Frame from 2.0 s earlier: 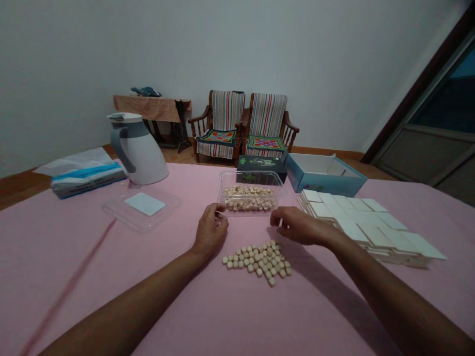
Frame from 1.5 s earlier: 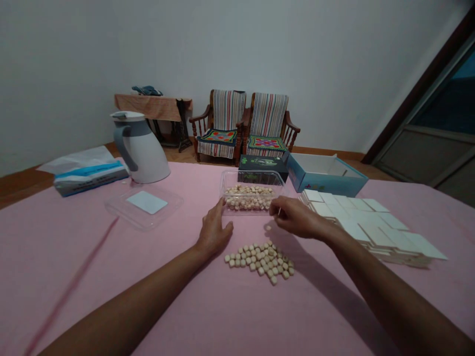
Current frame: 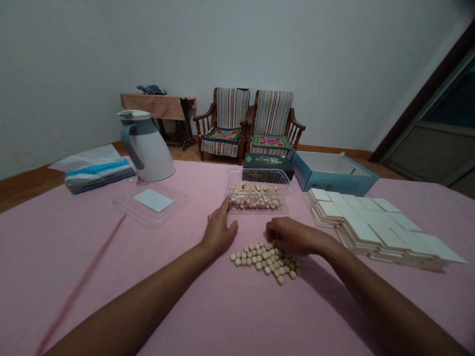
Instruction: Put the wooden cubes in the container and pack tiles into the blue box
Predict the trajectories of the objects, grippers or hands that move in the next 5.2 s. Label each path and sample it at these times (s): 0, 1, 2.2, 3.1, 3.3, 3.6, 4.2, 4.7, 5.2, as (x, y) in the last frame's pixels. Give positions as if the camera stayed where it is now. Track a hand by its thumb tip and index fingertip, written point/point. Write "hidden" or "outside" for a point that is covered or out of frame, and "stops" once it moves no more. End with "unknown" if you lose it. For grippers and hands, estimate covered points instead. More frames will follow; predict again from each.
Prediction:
small wooden cube: (258, 246) (258, 246) (258, 246) (258, 246) (255, 242) (264, 199) hidden hidden hidden
small wooden cube: hidden hidden hidden hidden hidden (266, 249) (263, 246) (268, 187) hidden
right hand: (280, 243)/(272, 244) (282, 235)/(278, 238) (275, 244)/(268, 243) (265, 243)/(257, 243) (263, 243)/(256, 245) (268, 200)/(263, 198) (272, 250)/(263, 251) (273, 187)/(268, 183) (259, 250)/(251, 248)

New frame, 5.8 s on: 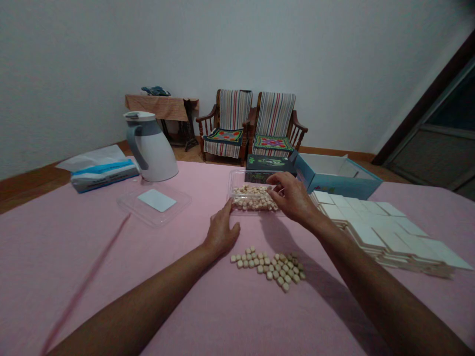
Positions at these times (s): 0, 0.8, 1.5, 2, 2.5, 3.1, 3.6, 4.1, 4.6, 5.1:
small wooden cube: (253, 249) (265, 200) hidden hidden hidden hidden hidden hidden hidden hidden
small wooden cube: (248, 251) (248, 251) (247, 250) (269, 198) hidden hidden hidden hidden hidden hidden
small wooden cube: hidden hidden hidden (261, 257) (261, 255) (272, 196) hidden hidden hidden hidden
small wooden cube: hidden hidden hidden hidden hidden (263, 250) (262, 249) (274, 204) hidden hidden
small wooden cube: hidden hidden hidden hidden hidden hidden hidden (273, 254) (270, 249) (277, 188)
right hand: (274, 192)/(269, 188) (272, 203)/(264, 200) (255, 251)/(242, 253) (273, 201)/(268, 201) (271, 261)/(263, 262) (277, 198)/(272, 194) (266, 247)/(263, 250) (279, 205)/(276, 209) (276, 253)/(269, 253) (280, 192)/(277, 192)

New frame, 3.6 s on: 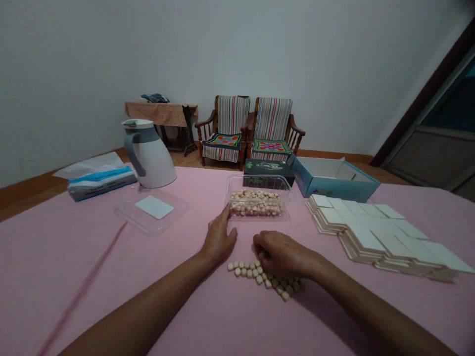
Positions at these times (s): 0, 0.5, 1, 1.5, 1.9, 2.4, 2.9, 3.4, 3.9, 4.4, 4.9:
small wooden cube: (260, 256) (271, 210) hidden hidden hidden hidden hidden hidden hidden hidden hidden
small wooden cube: hidden (271, 261) (268, 256) (273, 194) hidden hidden hidden hidden hidden hidden hidden
bunch of wooden cubes: (287, 286) (287, 286) (287, 286) (287, 286) (288, 275) (264, 251) stops
small wooden cube: hidden hidden hidden hidden hidden hidden (275, 238) (276, 213) hidden hidden hidden
small wooden cube: hidden hidden hidden hidden hidden hidden (262, 242) (262, 242) (262, 242) (266, 241) (279, 199)
right hand: (264, 254)/(261, 257) (276, 211)/(273, 215) (274, 260)/(267, 261) (277, 197)/(274, 197) (306, 305)/(277, 257) (274, 256)/(261, 239) (284, 240)/(276, 242) (282, 216)/(272, 216) (275, 245)/(267, 245) (277, 249)/(269, 248) (283, 202)/(278, 199)

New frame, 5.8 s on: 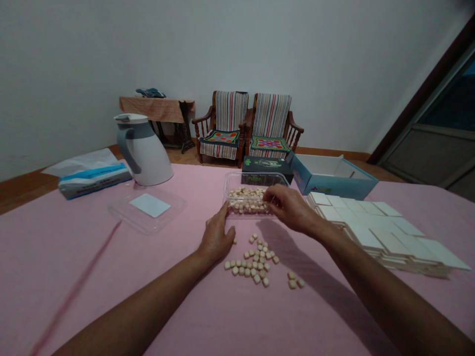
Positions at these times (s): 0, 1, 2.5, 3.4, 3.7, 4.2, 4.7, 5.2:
small wooden cube: hidden (252, 240) (250, 188) hidden hidden hidden hidden hidden
small wooden cube: hidden hidden (267, 244) (267, 244) (267, 244) (266, 223) hidden hidden
small wooden cube: hidden hidden hidden hidden hidden hidden (258, 243) (254, 209)
left hand: (232, 228)/(228, 202) (234, 236)/(237, 232) (253, 190)/(256, 183) (255, 204)/(259, 201) (262, 225)/(271, 225) (265, 225)/(271, 226) (255, 244)/(260, 243) (249, 209)/(256, 209)
right hand: (272, 204)/(266, 204) (278, 217)/(276, 222) (283, 230)/(280, 231) stops

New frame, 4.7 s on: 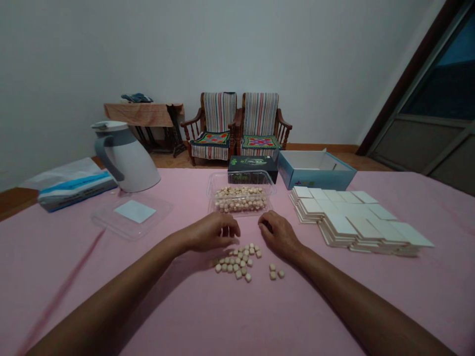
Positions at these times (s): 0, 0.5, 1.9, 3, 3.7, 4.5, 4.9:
small wooden cube: (237, 240) (232, 207) hidden hidden hidden hidden hidden
left hand: (233, 241)/(239, 240) (227, 208)/(234, 208) (237, 252)/(244, 250) (249, 254)/(252, 249) (245, 216)/(251, 215) (236, 194)/(242, 186) (256, 255)/(262, 251)
right hand: (264, 225)/(261, 227) (263, 225)/(262, 228) (263, 225)/(261, 227) (263, 225)/(261, 227) (269, 216)/(267, 220) (271, 215)/(270, 221) (271, 215)/(271, 222)

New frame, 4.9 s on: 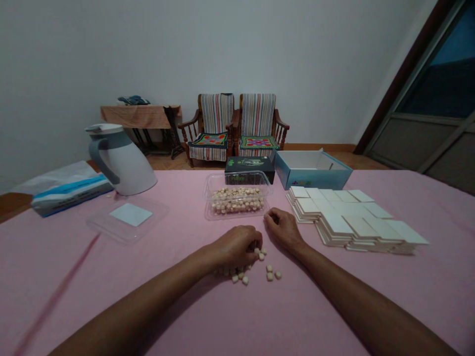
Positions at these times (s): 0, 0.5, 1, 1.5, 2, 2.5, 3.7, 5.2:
small wooden cube: (257, 251) (233, 198) hidden hidden hidden hidden hidden hidden
small wooden cube: (264, 251) (264, 251) (249, 220) (234, 192) hidden hidden hidden hidden
small wooden cube: (261, 256) (261, 256) (261, 256) (261, 256) (264, 259) (242, 220) hidden hidden
small bunch of wooden cubes: (217, 267) (217, 267) (217, 267) (217, 267) (217, 267) (217, 267) (219, 268) (235, 256)
left hand: (253, 257)/(259, 253) (233, 199)/(238, 194) unknown

